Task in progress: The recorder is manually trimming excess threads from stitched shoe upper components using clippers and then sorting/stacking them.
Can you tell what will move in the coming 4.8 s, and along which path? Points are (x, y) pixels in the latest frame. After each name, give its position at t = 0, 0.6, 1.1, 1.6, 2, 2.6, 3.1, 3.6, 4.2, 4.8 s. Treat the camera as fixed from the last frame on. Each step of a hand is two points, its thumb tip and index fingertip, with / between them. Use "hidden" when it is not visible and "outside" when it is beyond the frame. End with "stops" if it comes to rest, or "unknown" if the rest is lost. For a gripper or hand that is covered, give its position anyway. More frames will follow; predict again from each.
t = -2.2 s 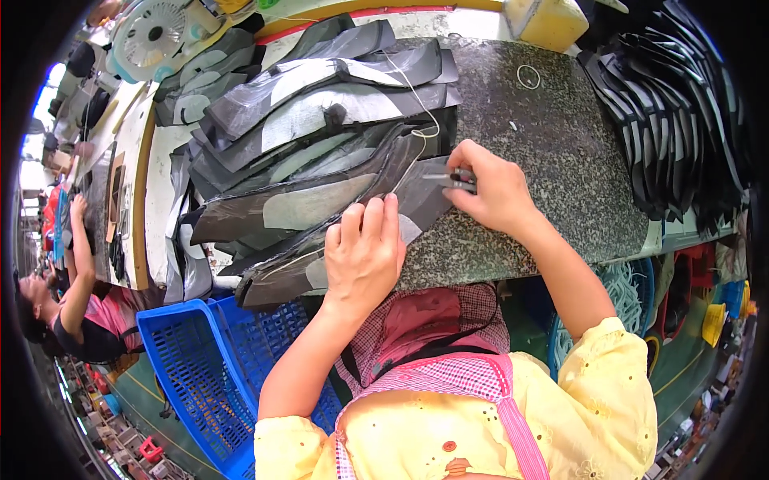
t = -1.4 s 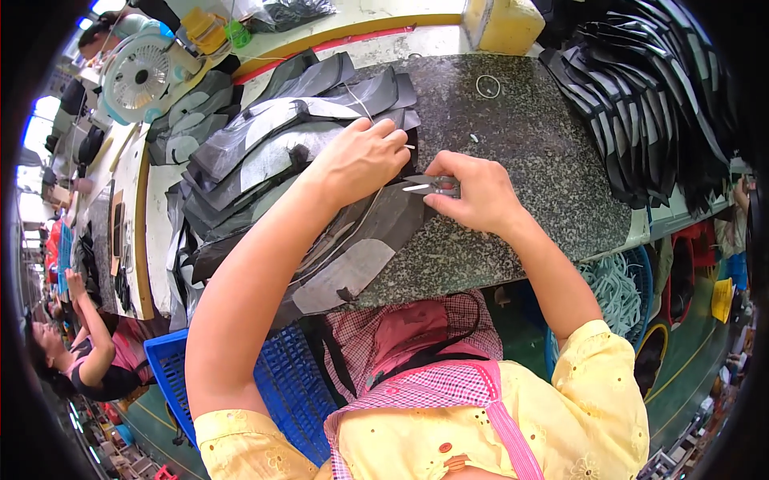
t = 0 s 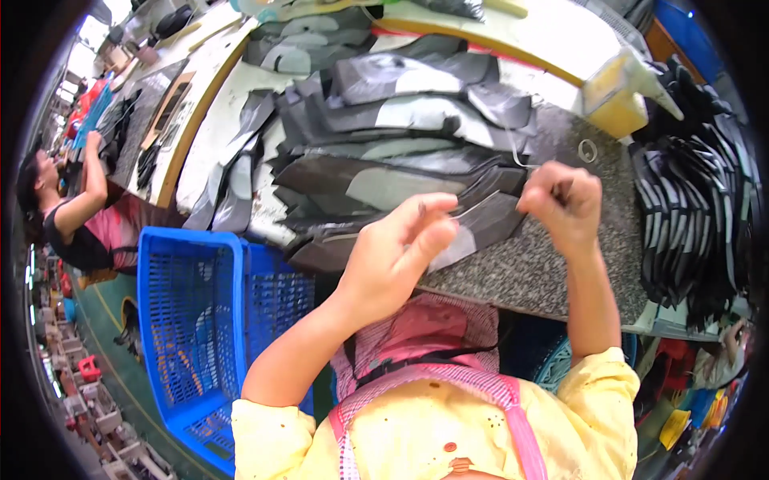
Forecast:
metal thread snips: (558, 192) (727, 224) (528, 238) (491, 231) (479, 227) (493, 204) (484, 184) (504, 202) (497, 197) (511, 270)
long white cord: (514, 150) (477, 153) (446, 157) (455, 158) (454, 160) (466, 146) (443, 136) (426, 110) (421, 113) (474, 168)
left hand: (458, 229)/(458, 213) (685, 174)/(681, 189) (352, 259)/(356, 273) (335, 227)/(324, 242) (353, 240)/(350, 227) (416, 249)/(424, 220) (446, 240)/(456, 201) (470, 172)/(479, 158) (488, 174)/(484, 169) (485, 390)/(489, 377)
right hand: (519, 201)/(530, 210) (730, 236)/(699, 192) (493, 241)/(498, 241) (474, 231)/(475, 222) (467, 227)/(469, 218) (485, 203)/(493, 196) (476, 181)/(481, 173) (496, 215)/(508, 190) (485, 199)/(489, 182) (506, 305)/(478, 259)

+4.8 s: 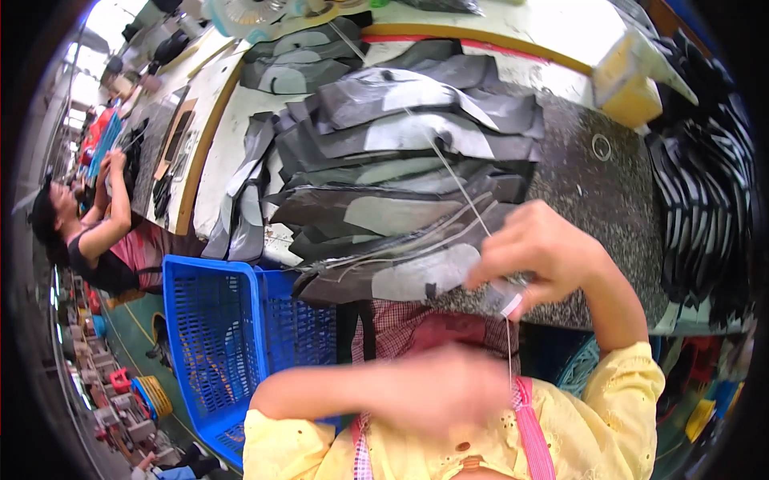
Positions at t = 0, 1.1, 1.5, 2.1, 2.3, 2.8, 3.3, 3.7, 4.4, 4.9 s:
metal thread snips: (509, 295) (497, 224) (496, 225) (491, 217) (491, 203) (474, 181) (477, 177) (468, 161) (495, 181) (482, 183)
long white cord: (464, 192) (462, 154) (465, 155) (455, 149) (479, 135) (471, 128) (467, 126) (465, 111) (484, 130) (494, 156)
bunch of gray shoe uppers: (408, 266) (408, 266) (408, 266) (408, 266) (408, 266) (408, 266) (408, 266) (408, 266) (408, 266) (442, 261)
left hand: (481, 412)/(486, 400) (317, 192)/(301, 208) (336, 179)/(315, 192) (416, 238)/(431, 209) (423, 240)/(429, 203) (447, 228)/(453, 194) (450, 220)/(455, 189) (456, 213)/(457, 181) (454, 235)/(446, 189) (456, 242)/(453, 215)
right hand: (503, 332)/(476, 284) (466, 218)/(473, 220) (468, 225)/(478, 224) (468, 212)/(476, 210) (482, 201)/(488, 193) (474, 179)/(486, 172) (477, 177)/(481, 169) (478, 163)/(483, 154) (493, 189)/(500, 179) (472, 197)/(481, 173)

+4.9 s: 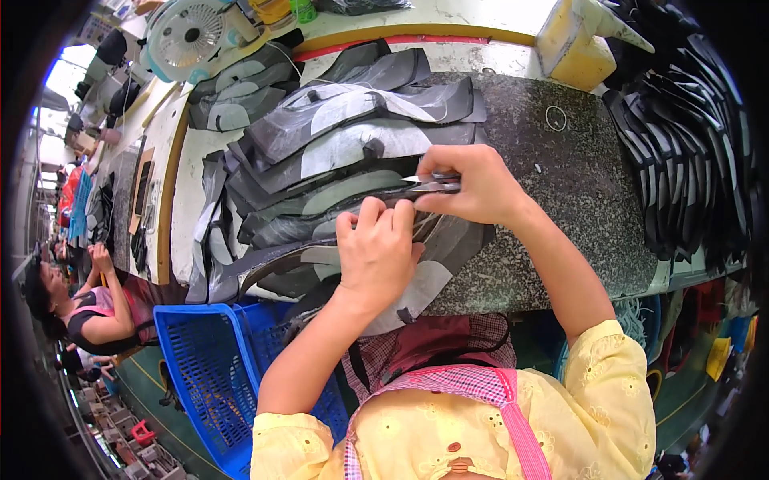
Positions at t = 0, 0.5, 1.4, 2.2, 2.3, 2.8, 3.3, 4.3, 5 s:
metal thread snips: (433, 184) (467, 192) (406, 156) (380, 40) (376, 27) (742, 264) (726, 252) (467, 187) (432, 187)
long white cord: (442, 153) (456, 181) hidden (343, 84) (291, 52) (676, 99) (619, 146) (437, 110) (454, 104)
bunch of gray shoe uppers: (415, 264) (410, 269) (346, 310) (203, 240) stops
gray shoe upper with pale patch: hidden hidden hidden hidden hidden (348, 119) (379, 231) (351, 252) (351, 252)
left hand: (418, 247)/(408, 222) (424, 227)/(409, 211) (428, 335)/(421, 320) (248, 133)/(230, 109) (314, 111)/(291, 94) (287, 125)/(283, 121) (301, 266)/(291, 268) (320, 256)/(316, 264) (389, 256)/(377, 233)
right hand: (424, 201)/(430, 174) (440, 209)/(447, 197) (405, 173)/(408, 152) (372, 81)/(380, 84) (375, 43)/(377, 52) unknown

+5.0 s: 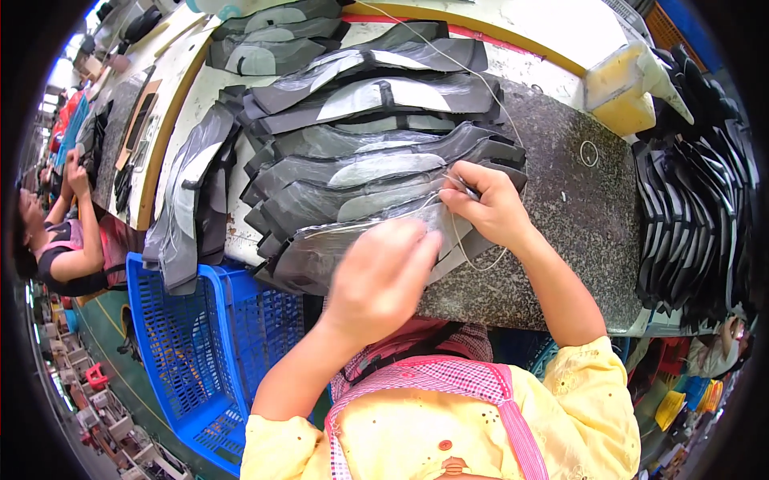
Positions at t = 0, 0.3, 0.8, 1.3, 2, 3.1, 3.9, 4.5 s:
metal thread snips: (464, 187) (475, 184) (466, 166) (499, 182) (499, 180) (487, 181) (484, 193) (507, 192)
gray shoe upper with pale patch: (361, 240) (361, 240) (361, 240) (361, 240) (361, 240) (361, 240) (399, 240) (469, 236)
left hand: (412, 252)/(408, 225) (447, 250)/(440, 206) (444, 237)/(445, 195) (450, 216)/(448, 180) (450, 220)/(446, 193) (454, 220)/(443, 200) (448, 236)/(451, 229) (428, 206)/(414, 203)
right hand: (444, 193)/(455, 191) (470, 191)/(485, 187) (467, 169)/(482, 162) (492, 196)/(502, 178) (493, 189)/(504, 177) (485, 190)/(496, 175) (477, 215)/(479, 205) (524, 178)/(515, 158)

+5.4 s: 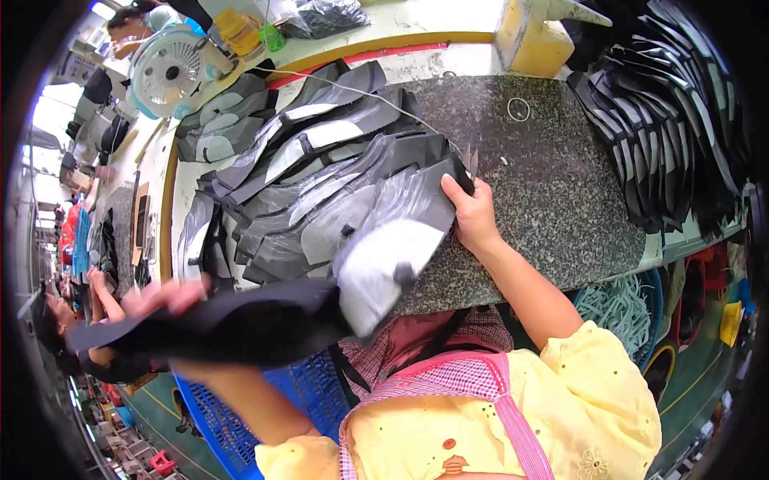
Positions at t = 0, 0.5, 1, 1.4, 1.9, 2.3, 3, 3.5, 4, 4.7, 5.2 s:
metal thread snips: (471, 166) (482, 173) (435, 215) (398, 247) (389, 253) (381, 258) (481, 190) (413, 126) (427, 181) (451, 297) (462, 243)
long white cord: (411, 115) (411, 115) (411, 115) (411, 115) (411, 115) (411, 115) (411, 115) (367, 102) (428, 184) (362, 227) (343, 201)
gray shoe upper with pale patch: (228, 330) (180, 293) (185, 285) stops
gray shoe upper with pale patch: (396, 240) (381, 263) (371, 281) (114, 368) (361, 350) (330, 294) (368, 323) (339, 217) (327, 226) stops
gray shoe upper with pale patch: hidden hidden (266, 311) (293, 300) (293, 294) (295, 276) (331, 301) hidden hidden hidden hidden
left hand: (134, 329)/(138, 321) (133, 252)/(111, 245) (338, 340)/(314, 320) (88, 396)/(77, 390) (333, 378)/(338, 338) (274, 309)/(259, 303) (275, 351)/(251, 325) (394, 275)/(388, 236) (428, 233)/(421, 199) (365, 324)/(367, 313) (298, 279)/(298, 286)
right hand: (436, 176)/(430, 178) (453, 186)/(450, 183) (404, 253)/(387, 222) (401, 260)/(372, 225) (399, 280)/(382, 251) (386, 275)/(387, 252) (439, 228)/(448, 193) (413, 139)/(421, 120) (472, 261)/(477, 262) (432, 308)/(436, 303) (435, 252)/(444, 247)

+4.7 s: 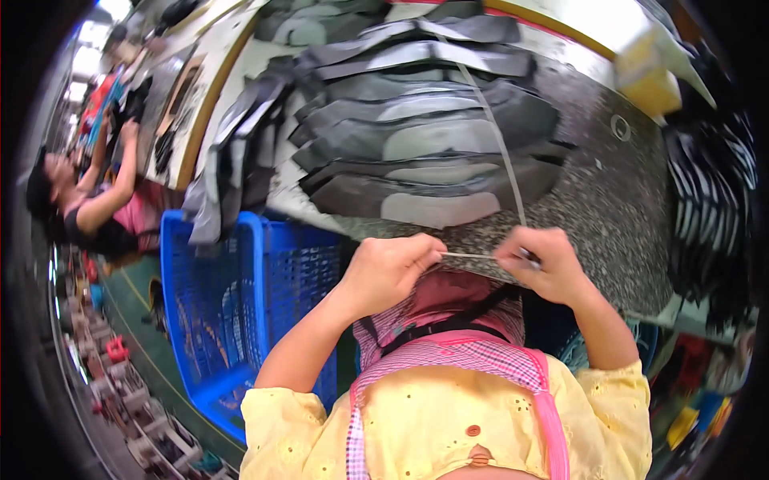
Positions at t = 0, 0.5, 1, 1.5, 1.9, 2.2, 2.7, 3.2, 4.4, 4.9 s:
metal thread snips: (529, 257) (551, 211) (533, 176) (513, 169) (508, 158) (529, 118) (552, 182) (538, 171) (547, 168) (537, 155)
long white cord: (500, 144) (488, 119) (480, 109) (468, 96) (480, 93) (470, 89) (465, 69) (461, 71) (482, 93) (467, 92)
left hand: (429, 255)/(433, 244) (365, 185)/(358, 193) (360, 167)/(342, 172) (472, 202)/(484, 170) (467, 194)/(479, 165) (469, 185)/(473, 162) (528, 136)/(525, 132) (527, 140)/(524, 133) (356, 177)/(346, 188) (361, 171)/(348, 180)
right hand: (504, 262)/(512, 258) (520, 209)/(531, 208) (511, 176)/(518, 176) (521, 167)/(535, 160) (509, 157)/(527, 152) (536, 121)/(551, 119) (542, 191)/(558, 173) (526, 175)/(537, 160) (516, 164)/(525, 164) (511, 155)/(521, 157)

